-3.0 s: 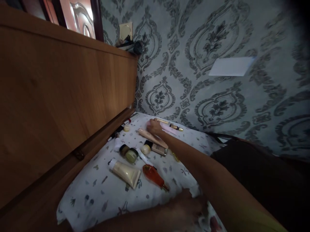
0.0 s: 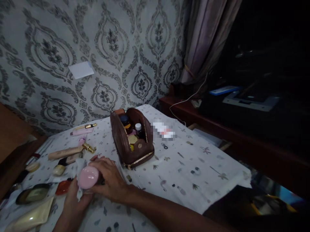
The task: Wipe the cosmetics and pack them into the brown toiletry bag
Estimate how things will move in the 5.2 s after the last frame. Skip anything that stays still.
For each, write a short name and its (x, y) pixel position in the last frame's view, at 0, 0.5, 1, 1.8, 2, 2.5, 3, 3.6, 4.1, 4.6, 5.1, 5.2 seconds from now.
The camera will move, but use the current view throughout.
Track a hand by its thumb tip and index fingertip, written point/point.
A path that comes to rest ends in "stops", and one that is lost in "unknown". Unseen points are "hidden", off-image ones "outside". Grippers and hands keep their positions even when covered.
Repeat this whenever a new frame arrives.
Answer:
round pink jar: (88, 177) (89, 173) (95, 158) (130, 129) (130, 130) (130, 132) stops
white wipe: (80, 184) (86, 186) (93, 189) (93, 181) (93, 182) (93, 182) (92, 182) (93, 180) (93, 181) (93, 183) (88, 180) (86, 181)
right hand: (84, 192)/(86, 167) (86, 182)/(87, 162) (91, 170)/(98, 141) (131, 135)/(129, 126) (132, 134)/(129, 128) (133, 134)/(129, 129) (131, 149)/(131, 152) (141, 160)/(131, 156) (133, 159)/(124, 157) (112, 179)/(103, 179) (92, 163)/(90, 165) (91, 161)/(90, 165)

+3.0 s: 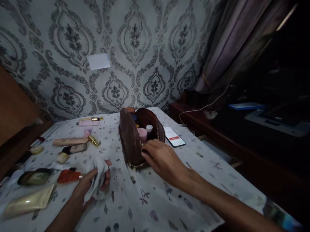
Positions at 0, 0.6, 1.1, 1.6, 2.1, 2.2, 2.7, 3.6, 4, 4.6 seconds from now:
white wipe: (98, 177) (98, 175) (98, 177) (98, 178) (93, 175) (91, 175) (93, 175) (103, 178) (105, 178) (102, 177)
left hand: (105, 166)/(110, 163) (105, 164)/(110, 165) (106, 165)/(110, 164) (107, 169)/(109, 165) (101, 165)/(100, 167) (98, 165)/(98, 167) (97, 176)/(101, 173) (101, 185)/(104, 176) (102, 185)/(109, 176) (100, 187)/(107, 174)
right hand: (143, 151)/(142, 153) (152, 164)/(143, 159) (145, 162)/(136, 158) (121, 179)/(112, 178) (99, 157)/(96, 159) (98, 155)/(95, 159) (98, 159)/(98, 158) (91, 142)/(91, 138) (76, 148)/(76, 147) (73, 153)/(75, 148)

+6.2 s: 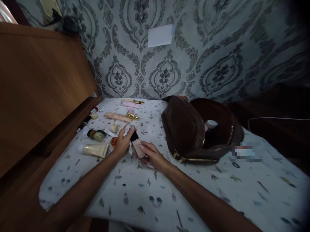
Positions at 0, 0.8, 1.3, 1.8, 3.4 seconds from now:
foundation bottle with black cap: (137, 144) (134, 141) (137, 144) (140, 140) (150, 134)
right hand: (138, 145)/(134, 149) (136, 150)/(135, 146) (138, 146)/(134, 144) (140, 144)/(139, 140) (153, 133)/(152, 131)

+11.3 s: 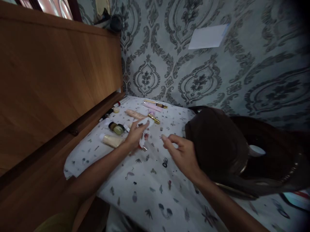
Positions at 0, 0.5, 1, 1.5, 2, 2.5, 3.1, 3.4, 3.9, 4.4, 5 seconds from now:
white wipe: (144, 130) (101, 103) (98, 108) (99, 107) (103, 106) (119, 112) (119, 111) (112, 106) (112, 111) (130, 118) (168, 146)
orange bottle: (136, 139) (132, 137) (138, 137) (143, 137) (143, 137) (146, 136) (155, 140) (155, 142) (157, 145) hidden hidden
cream tube with white cap: (111, 140) (111, 140) (111, 140) (109, 141) (124, 143) (127, 147) stops
green jar with dark lid: (119, 130) (119, 130) (119, 130) (119, 130) (119, 130) (119, 130) (119, 130) (119, 130) (121, 130) (144, 130) (174, 146)
left hand: (152, 120)/(147, 120) (101, 98)/(100, 99) (97, 100)/(98, 103) (100, 101)/(99, 103) (105, 102)/(104, 103) (126, 109)/(124, 112) (126, 110)/(123, 113) (114, 103)/(114, 105) (114, 104)/(113, 106) (134, 117)/(136, 116) (181, 138)/(182, 141)
right hand: (162, 136)/(167, 150) (128, 136)/(130, 127) (137, 137)/(135, 130) (109, 152)/(109, 140) (135, 149)/(127, 142) (151, 138)/(149, 137) (163, 143)/(159, 140) (149, 141)/(145, 138) (118, 133)/(119, 128) (141, 135)/(145, 127) (175, 153)/(175, 143)

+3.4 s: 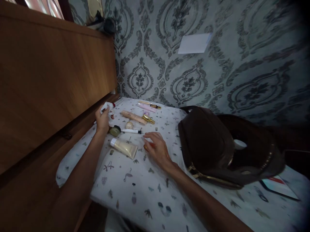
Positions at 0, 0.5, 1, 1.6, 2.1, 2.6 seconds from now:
white wipe: (107, 108) (108, 112) (126, 119) (164, 145) (160, 157) (156, 157)
green jar with dark lid: (115, 131) (116, 131) (141, 130) (170, 145) (168, 150) (165, 153)
left hand: (110, 105)/(109, 106) (109, 105)/(108, 107) (130, 118)/(132, 116) (176, 136)/(177, 139) (167, 136)/(170, 142) (162, 134)/(164, 142)
right hand: (145, 141)/(142, 138) (114, 134)/(115, 129) (138, 135)/(141, 128) (171, 150)/(170, 141) (167, 157)/(172, 143) (162, 159)/(168, 147)

